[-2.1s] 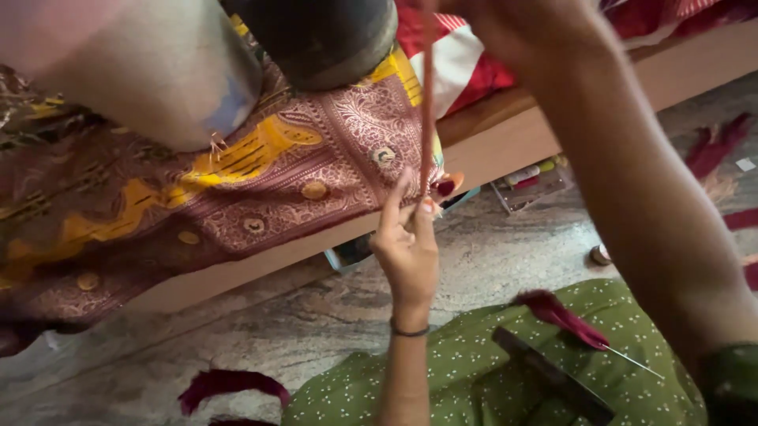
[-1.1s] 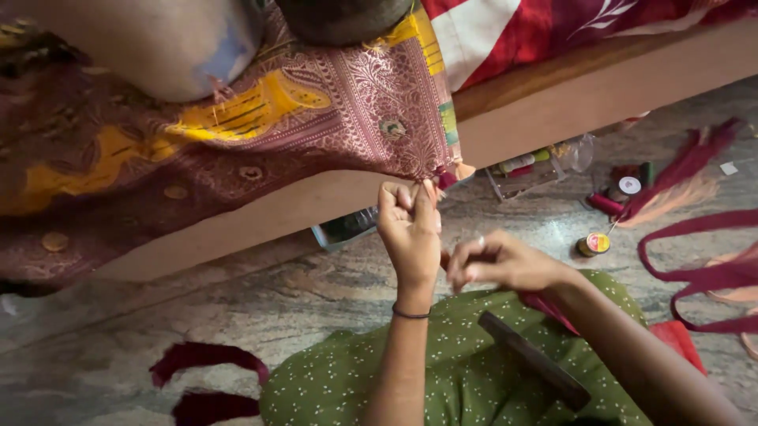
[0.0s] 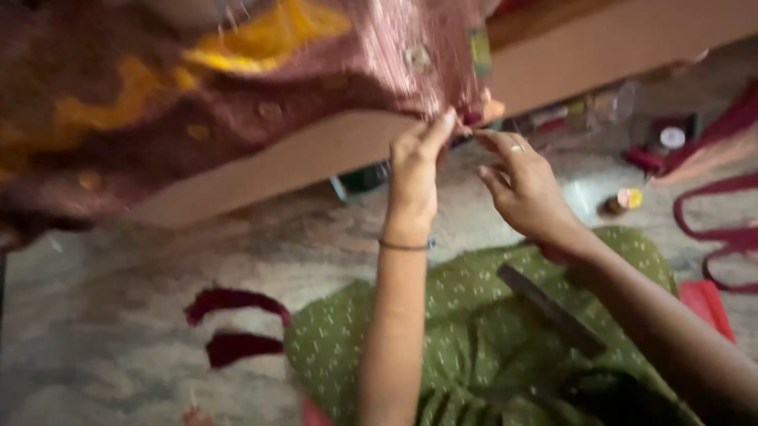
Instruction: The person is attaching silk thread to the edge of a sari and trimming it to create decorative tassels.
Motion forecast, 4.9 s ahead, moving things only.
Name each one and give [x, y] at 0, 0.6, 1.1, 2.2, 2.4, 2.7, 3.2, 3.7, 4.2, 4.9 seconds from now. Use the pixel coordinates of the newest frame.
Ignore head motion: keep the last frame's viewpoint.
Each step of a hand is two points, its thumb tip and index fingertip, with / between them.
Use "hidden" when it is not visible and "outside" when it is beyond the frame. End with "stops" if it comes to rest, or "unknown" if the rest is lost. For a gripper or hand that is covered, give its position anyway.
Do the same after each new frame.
peach silk thread tassel: [451, 133] [446, 147] [441, 161] [458, 163] [457, 171] [451, 147] [433, 175] [432, 182] [437, 157] [439, 148]
dark brown comb: [551, 310] [500, 179] [476, 140] [558, 155] [545, 203] [444, 348] stops
left hand: [448, 117]/[460, 130] [425, 111]/[438, 125] [426, 110]/[438, 122] [444, 122]/[456, 133] [450, 127]/[468, 147] [451, 144]/[464, 143] [422, 158]/[421, 142] [430, 136]/[439, 146] [440, 157]/[406, 138] [434, 137]/[450, 139]
right hand: [487, 172]/[484, 153] [504, 195]/[497, 182] [492, 150]/[466, 127] [487, 155]/[475, 156] [498, 200]/[484, 192] [498, 275]/[486, 254] [431, 149]/[424, 162] [430, 162]/[422, 168] [442, 135]/[433, 144] [453, 162]/[441, 153]

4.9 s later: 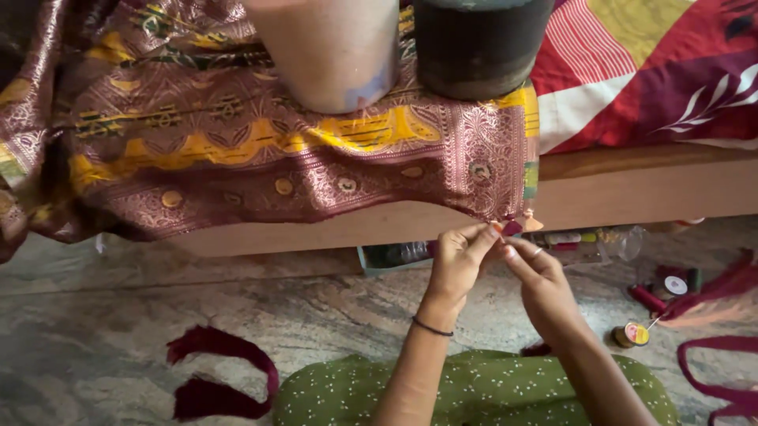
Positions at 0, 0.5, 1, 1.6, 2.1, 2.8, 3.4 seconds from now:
peach silk thread tassel: [496, 237] [511, 223] hidden hidden hidden [496, 236] [505, 236]
left hand: [496, 227]/[508, 231] [507, 224]/[505, 244] [489, 230]/[482, 247] [483, 231]/[481, 243] [481, 214]/[491, 212] [497, 204]/[508, 213] [506, 213]/[516, 220]
right hand: [508, 251]/[496, 241] [514, 195]/[515, 181] [409, 119]/[407, 117] [405, 121]/[400, 121] [442, 233]/[443, 229] [633, 348]/[625, 348] outside

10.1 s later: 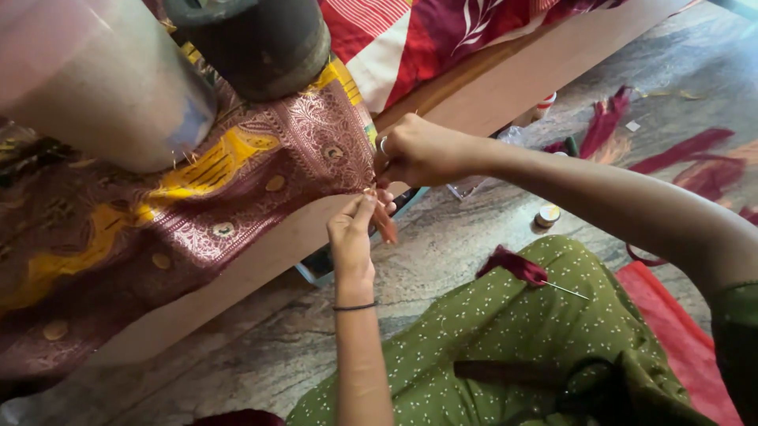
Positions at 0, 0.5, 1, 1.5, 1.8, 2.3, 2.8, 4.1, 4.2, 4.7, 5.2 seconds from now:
peach silk thread tassel: [384, 221] [390, 226] [384, 214] [386, 199] [396, 216] [381, 197] hidden [379, 222] [374, 215] [378, 203] [382, 212]
left hand: [369, 194]/[387, 199] [374, 192]/[387, 200] [377, 197]/[380, 198] [378, 196]/[382, 191] [374, 190]/[386, 184] [376, 191]/[377, 186] [371, 187]/[368, 182] [360, 194]/[364, 193] [360, 191]/[371, 194] [366, 184]/[362, 183] [362, 179]/[366, 186]
right hand: [391, 182]/[381, 178] [393, 189]/[388, 183] [333, 199]/[333, 195] [385, 197]/[367, 186] [390, 199]/[374, 187] [375, 175]/[369, 181] [363, 181]/[356, 177] [364, 188]/[357, 181] [372, 196]/[361, 186] [386, 185]/[372, 178] [376, 178]/[370, 164]

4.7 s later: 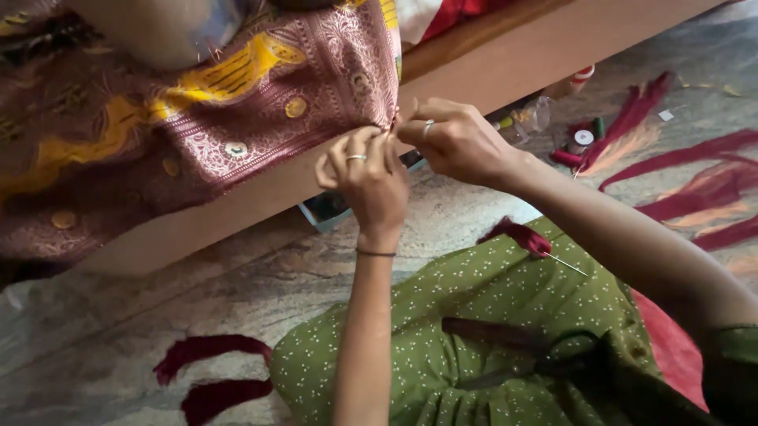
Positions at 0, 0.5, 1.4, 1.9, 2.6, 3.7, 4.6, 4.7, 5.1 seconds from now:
peach silk thread tassel: [400, 160] [402, 171] [404, 177] [401, 169] [401, 167] [400, 173] [401, 184] [398, 180] [396, 167]
left hand: [392, 138]/[387, 136] [387, 132]/[389, 142] [387, 139]/[392, 147] [387, 138]/[390, 145] [389, 143]/[385, 134] [387, 124]/[392, 124] [378, 131]/[377, 134] [377, 132]/[378, 136] [366, 130]/[363, 134]
right hand: [413, 141]/[399, 132] [403, 132]/[399, 116] [401, 134]/[392, 136] [401, 128]/[394, 136] [397, 128]/[396, 132] [397, 140]/[399, 138] [391, 145]/[392, 129] [392, 141]/[392, 132] [405, 137]/[404, 135]

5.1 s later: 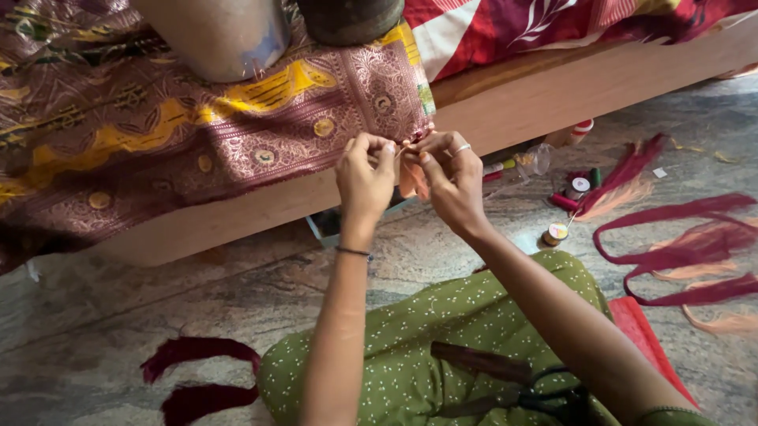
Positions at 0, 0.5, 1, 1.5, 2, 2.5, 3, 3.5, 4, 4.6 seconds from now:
peach silk thread tassel: [412, 178] [418, 186] [406, 190] [408, 183] [411, 182] [410, 182] [410, 178] [421, 175] [420, 169] [429, 187]
black-handled scissors: [528, 398] [528, 398] [528, 398] [528, 398] [528, 398] [528, 398] [528, 398] [516, 401] [534, 356] [542, 217]
left hand: [389, 142]/[386, 145] [404, 150]/[402, 144] [394, 142]/[390, 143] [392, 146]/[391, 149] [383, 139]/[385, 144] [402, 130]/[402, 152] [391, 151]/[395, 140] [400, 149]/[396, 156] [403, 158]/[403, 163] [395, 155]/[399, 159]
right hand: [424, 152]/[423, 150] [423, 144]/[422, 137] [409, 141]/[410, 135] [416, 146]/[413, 144] [431, 132]/[428, 133] [420, 134]/[420, 135] [426, 180]/[427, 177] [561, 411]/[532, 409] [565, 361]/[563, 355] [535, 255]/[544, 275]

